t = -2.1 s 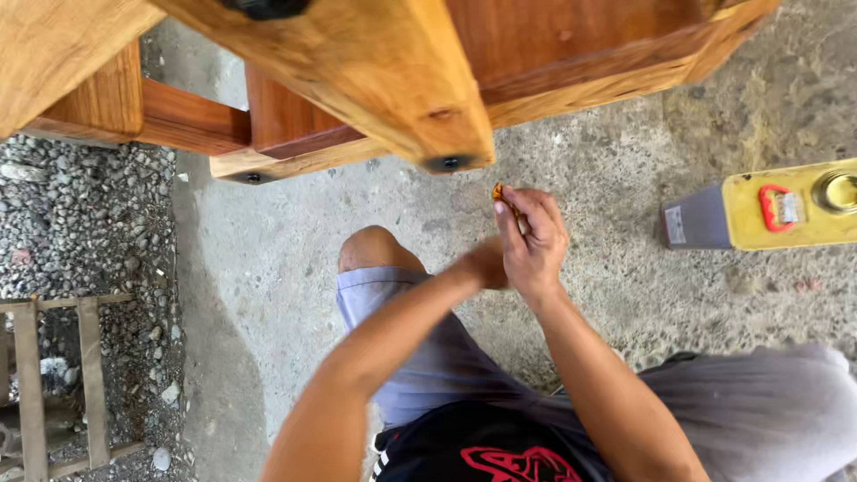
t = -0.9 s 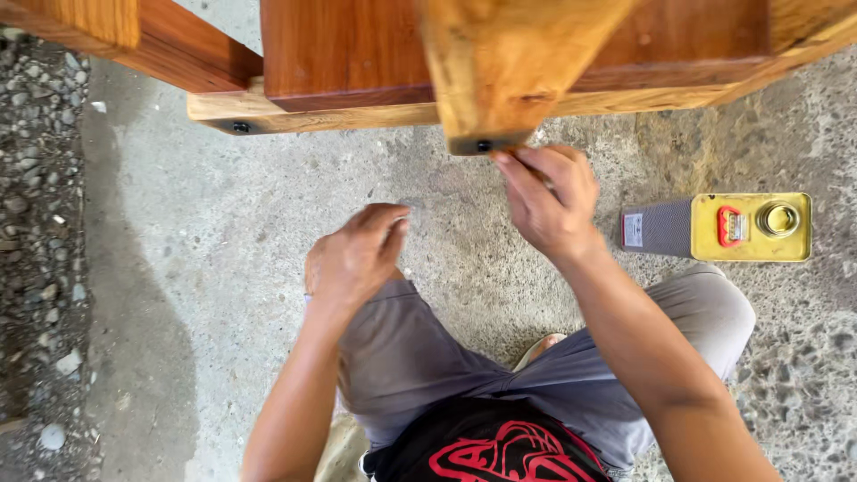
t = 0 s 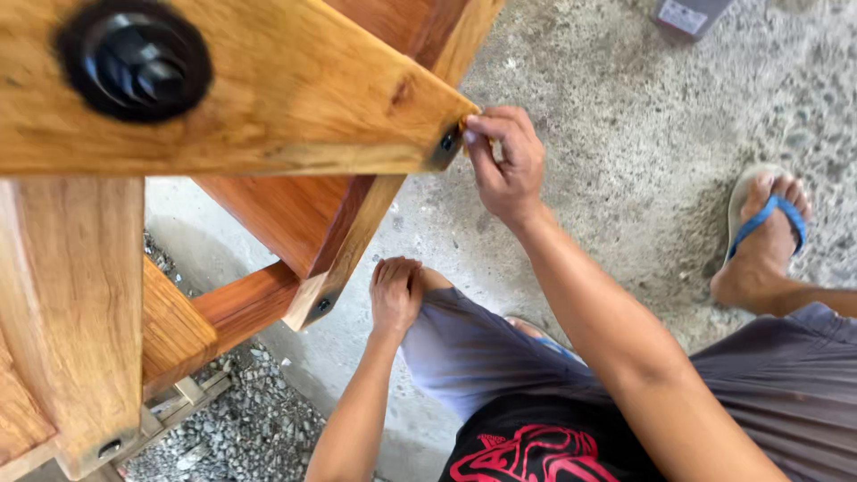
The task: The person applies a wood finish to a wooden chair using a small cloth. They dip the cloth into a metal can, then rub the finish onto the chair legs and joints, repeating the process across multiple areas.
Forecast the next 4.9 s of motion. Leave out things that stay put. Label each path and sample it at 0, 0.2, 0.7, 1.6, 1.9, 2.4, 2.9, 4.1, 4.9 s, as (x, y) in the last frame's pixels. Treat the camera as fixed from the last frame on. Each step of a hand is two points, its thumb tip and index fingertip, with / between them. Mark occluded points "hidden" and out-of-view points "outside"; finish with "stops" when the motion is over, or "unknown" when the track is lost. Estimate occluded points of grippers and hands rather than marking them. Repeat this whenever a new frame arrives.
small orange cloth: (465, 127) (469, 117) (452, 165) (439, 165) (438, 162) (423, 162) (417, 133) hidden hidden
right hand: (472, 138)/(474, 129) (474, 129)/(476, 120) (463, 152)/(467, 147) (441, 164)/(441, 155) (442, 159)/(441, 149) (434, 161)/(437, 152) (435, 150)/(441, 140) (457, 131)/(450, 136) (475, 125)/(467, 122)

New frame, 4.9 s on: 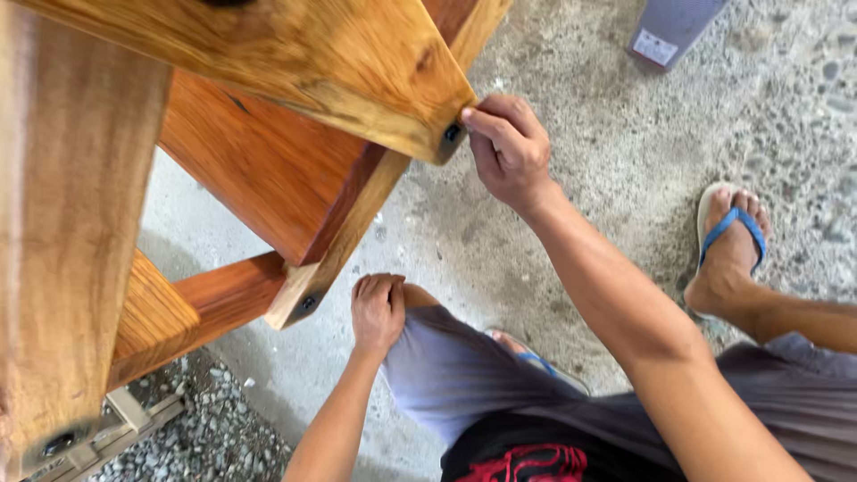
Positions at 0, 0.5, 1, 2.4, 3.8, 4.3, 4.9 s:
small orange cloth: hidden (481, 155) (439, 163) (448, 140) hidden hidden hidden
right hand: (479, 121)/(473, 115) (473, 136)/(471, 133) (454, 163)/(452, 155) (461, 128)/(456, 121) (464, 128)/(461, 123) (475, 126)/(472, 121) (474, 121)/(474, 115)

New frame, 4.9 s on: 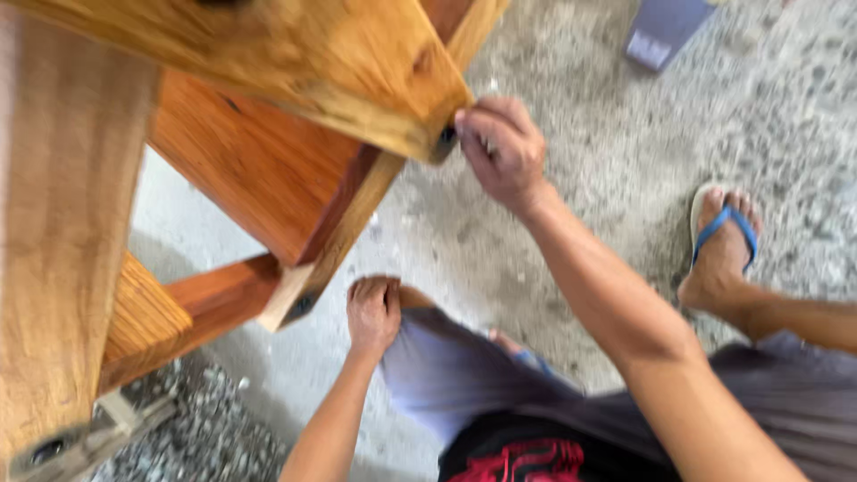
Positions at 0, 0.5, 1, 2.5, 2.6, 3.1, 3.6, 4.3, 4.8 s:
small orange cloth: hidden (464, 145) (452, 160) (441, 163) (446, 161) (438, 145) hidden hidden (428, 165)
right hand: (467, 121)/(467, 114) (465, 140)/(465, 139) (453, 151)/(454, 149) (451, 149)/(450, 145) (451, 150)/(450, 147) (450, 136)/(449, 126) (467, 112)/(464, 111) (469, 120)/(461, 119) (440, 154)/(439, 147)

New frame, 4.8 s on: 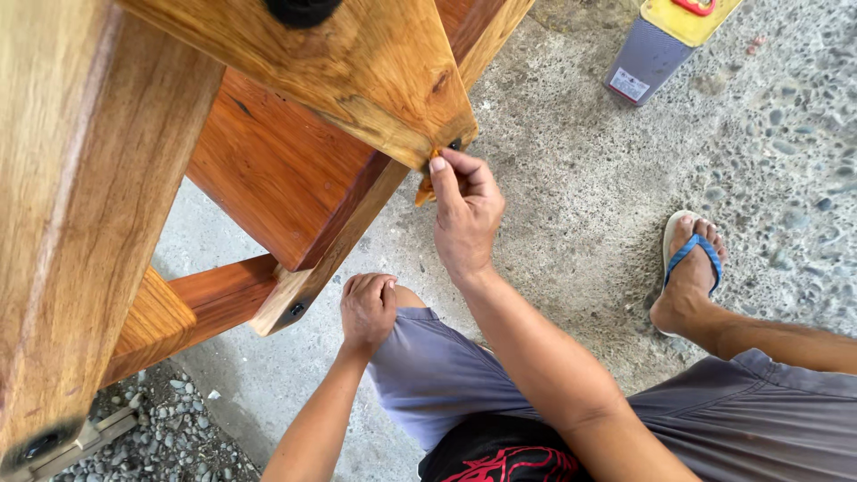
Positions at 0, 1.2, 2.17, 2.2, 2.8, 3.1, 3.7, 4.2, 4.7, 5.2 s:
small orange cloth: (428, 181) (462, 163) outside outside outside (638, 96) (555, 203) (552, 235) (548, 254) (565, 176)
rectangular metal can with gold top: (667, 44) (667, 44) outside outside outside (758, 202) (683, 308) (626, 352) (617, 337) (627, 230)
left hand: (388, 282)/(392, 281) (393, 273)/(395, 273) (732, 34)/outside (730, 31)/outside (689, 159)/(630, 84) (643, 251)/(535, 212) (617, 300)/(517, 170) (605, 289)/(508, 142) (616, 279)/(533, 127) (610, 247)/(525, 181)
right hand: (441, 171)/(440, 164) (473, 158)/(477, 153) outside outside outside (646, 79)/(625, 71) (550, 191)/(531, 196) (552, 225)/(525, 231) (543, 239)/(526, 248) (564, 166)/(543, 165)

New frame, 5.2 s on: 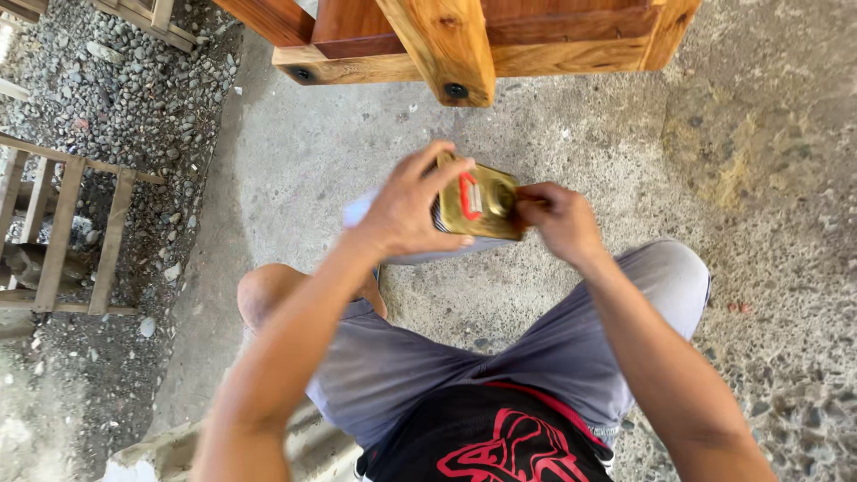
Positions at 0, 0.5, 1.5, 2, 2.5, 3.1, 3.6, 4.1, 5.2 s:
small orange cloth: (522, 210) (540, 158) (490, 127) (502, 120) (498, 110) (500, 113) (502, 116) (491, 129) (439, 118)
rectangular metal can with gold top: (442, 209) (594, 236) (573, 225) stops
left hand: (467, 248)/(473, 163) (572, 264)/(589, 197) (428, 206)/(445, 183) (423, 204)/(446, 184) (421, 203)/(449, 186) (422, 203)/(452, 191) (420, 203)/(449, 190) (414, 198)/(441, 184) (455, 119)/(444, 104)
right hand: (528, 203)/(523, 190) (552, 158)/(552, 142) (505, 124)/(515, 127) (502, 117)/(507, 118) (496, 108)/(490, 101) (510, 104)/(502, 101) (503, 116)/(500, 109) (498, 124)/(506, 128) (507, 235)/(528, 180)

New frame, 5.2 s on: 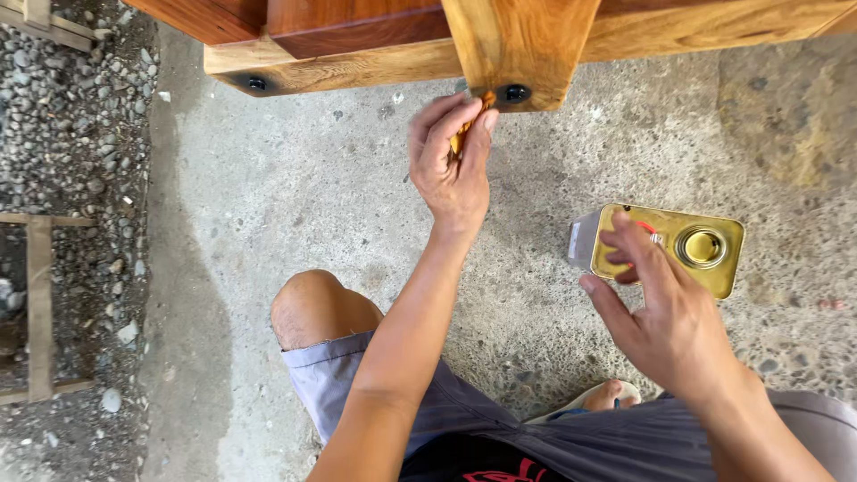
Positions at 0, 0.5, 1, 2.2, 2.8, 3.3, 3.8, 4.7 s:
small orange cloth: (467, 123) (492, 101) (481, 123) (475, 134) (479, 126) (473, 132) (560, 179) hidden
left hand: (491, 121)/(477, 101) (495, 105)/(493, 97) (491, 98)/(501, 88) (488, 101)/(492, 90) (491, 100)/(492, 91) (490, 107)/(484, 100) (550, 244)/(517, 185) (404, 198)/(395, 168)
right hand: (589, 285)/(625, 210) (596, 320)/(620, 256) (603, 307)/(629, 247) (632, 295)/(656, 252) (638, 286)/(660, 253) (645, 281)/(664, 252) (569, 180)/(571, 155) (567, 78)/(546, 75)

